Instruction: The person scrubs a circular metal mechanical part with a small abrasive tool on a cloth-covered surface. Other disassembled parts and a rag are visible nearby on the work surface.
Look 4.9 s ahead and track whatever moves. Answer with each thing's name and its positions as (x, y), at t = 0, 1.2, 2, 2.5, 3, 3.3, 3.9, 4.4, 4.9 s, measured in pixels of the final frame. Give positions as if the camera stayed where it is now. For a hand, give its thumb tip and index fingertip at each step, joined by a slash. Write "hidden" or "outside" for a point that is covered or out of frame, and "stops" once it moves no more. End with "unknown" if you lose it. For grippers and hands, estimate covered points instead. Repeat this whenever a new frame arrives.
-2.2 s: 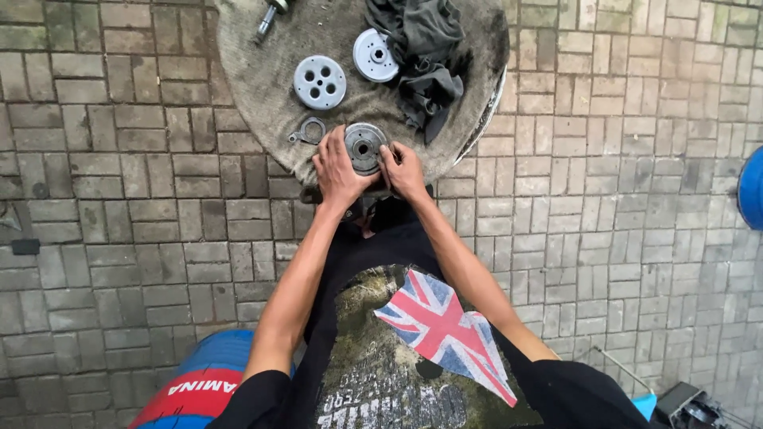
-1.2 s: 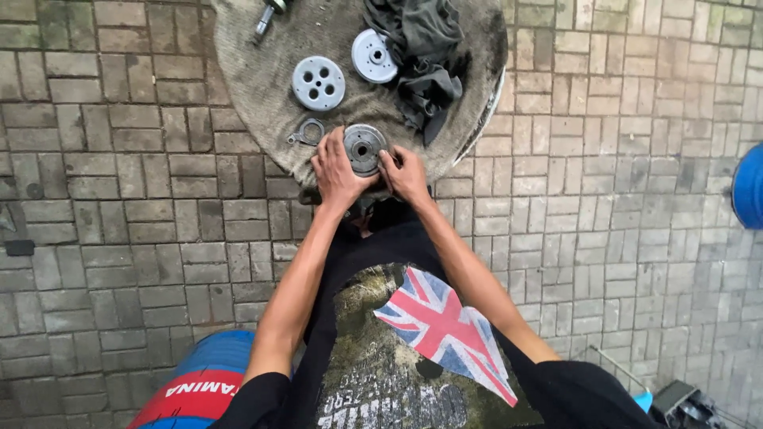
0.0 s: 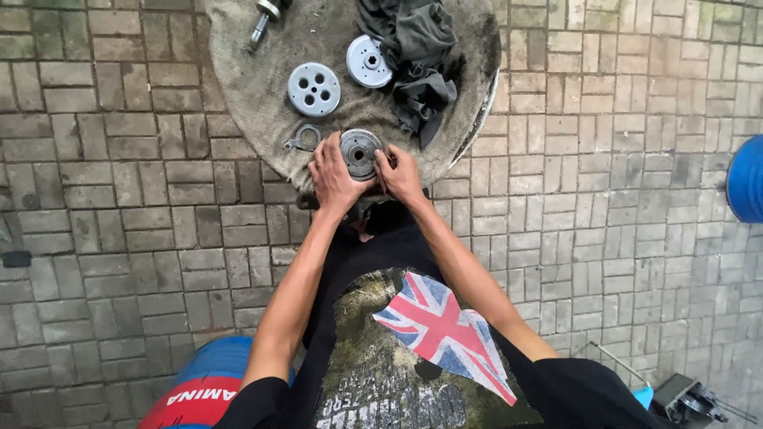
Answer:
right hand: (378, 150)/(388, 166) (377, 156)/(389, 173) (380, 152)/(386, 169) (379, 156)/(388, 172) (380, 152)/(388, 167) (398, 142)/(393, 158) (379, 156)/(386, 162) stops

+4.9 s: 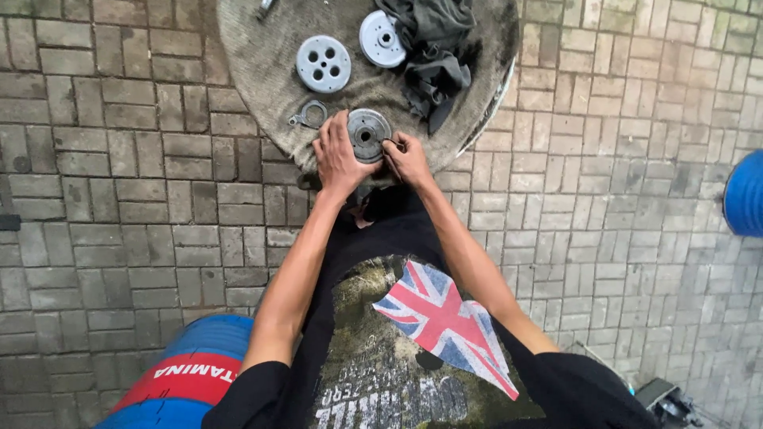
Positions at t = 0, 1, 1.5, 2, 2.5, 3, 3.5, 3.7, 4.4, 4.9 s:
small dark abrasive strip: (392, 151) (392, 156) (392, 155) (391, 155) (392, 155) (391, 156) (390, 155) (391, 156) (390, 155) (411, 151)
right hand: (384, 141)/(390, 150) (386, 142)/(393, 153) (388, 138)/(397, 149) (383, 145)/(391, 156) (387, 140)/(394, 151) (383, 145)/(391, 156) (386, 139)/(393, 150) (384, 144)/(393, 154) (384, 143)/(391, 152) (411, 123)/(412, 135)

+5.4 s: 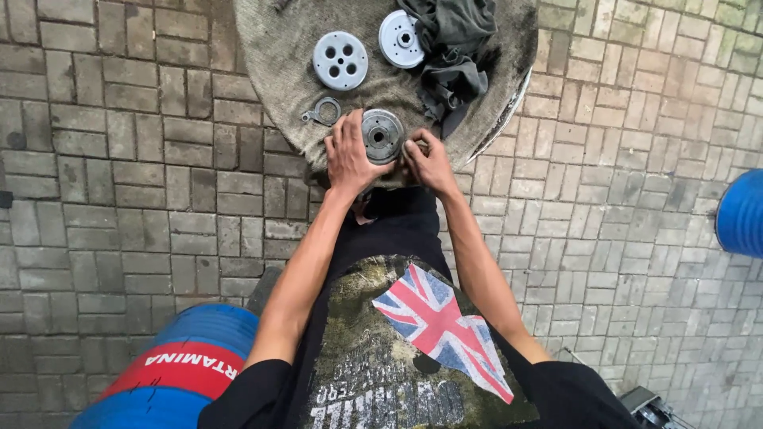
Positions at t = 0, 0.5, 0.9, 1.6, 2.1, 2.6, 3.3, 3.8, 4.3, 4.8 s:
small dark abrasive strip: (415, 148) (411, 146) (412, 144) (413, 142) (413, 130) (413, 134) (413, 133) (413, 140) (407, 129) (403, 120)
right hand: (405, 144)/(404, 145) (397, 139)/(407, 146) (398, 138)/(405, 143) (400, 138)/(411, 143) (397, 125)/(409, 129) (398, 131)/(408, 132) (397, 125)/(412, 137) (400, 133)/(417, 148) (392, 120)/(411, 136) (388, 111)/(407, 128)

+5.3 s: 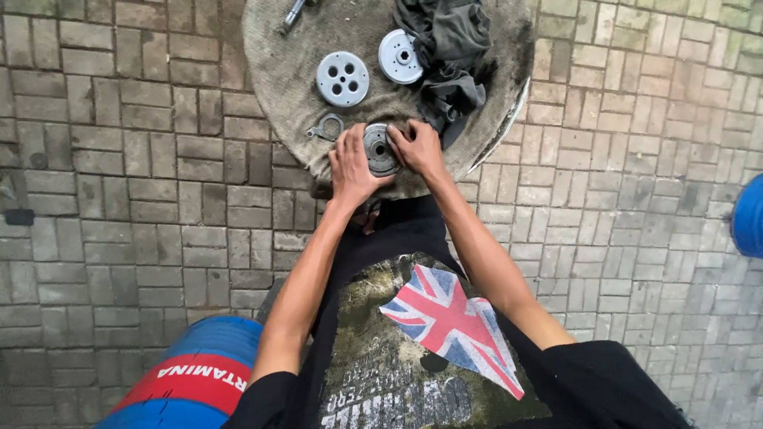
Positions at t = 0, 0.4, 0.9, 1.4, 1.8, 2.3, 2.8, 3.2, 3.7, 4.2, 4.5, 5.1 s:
small dark abrasive strip: (405, 132) (404, 133) (408, 152) (409, 150) (408, 149) (405, 139) (402, 137) (408, 146) (398, 134) stops
right hand: (389, 125)/(411, 141) (388, 128)/(410, 142) (395, 145)/(414, 161) (391, 147)/(414, 158) (391, 148)/(415, 157) (384, 140)/(410, 147) (385, 137)/(407, 143) (398, 147)/(407, 149) (393, 140)/(404, 141) (391, 140)/(402, 136) stops

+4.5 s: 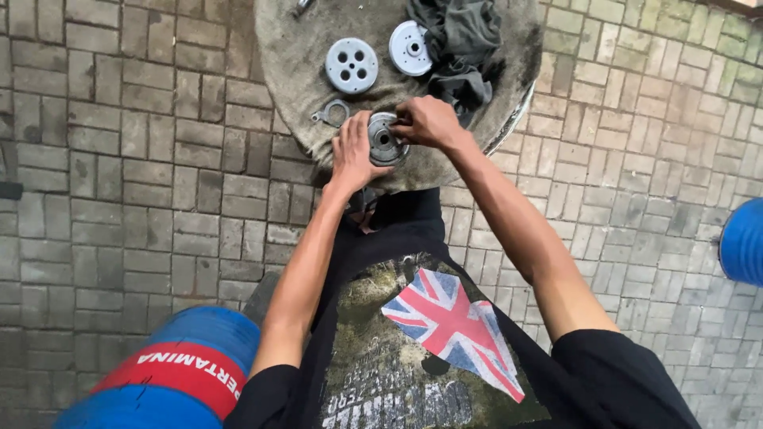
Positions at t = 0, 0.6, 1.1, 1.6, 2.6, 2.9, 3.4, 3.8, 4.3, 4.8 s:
small dark abrasive strip: (399, 122) (401, 120) (396, 116) (401, 117) (407, 127) (423, 136) (415, 138) (414, 143) stops
right hand: (393, 130)/(405, 125) (399, 131)/(404, 125) (391, 124)/(397, 120) (396, 129)/(402, 124) (402, 132)/(413, 132) (413, 136)/(414, 132) (400, 137)/(415, 141) (397, 140)/(416, 148) (394, 141)/(410, 153) (395, 140)/(411, 153)

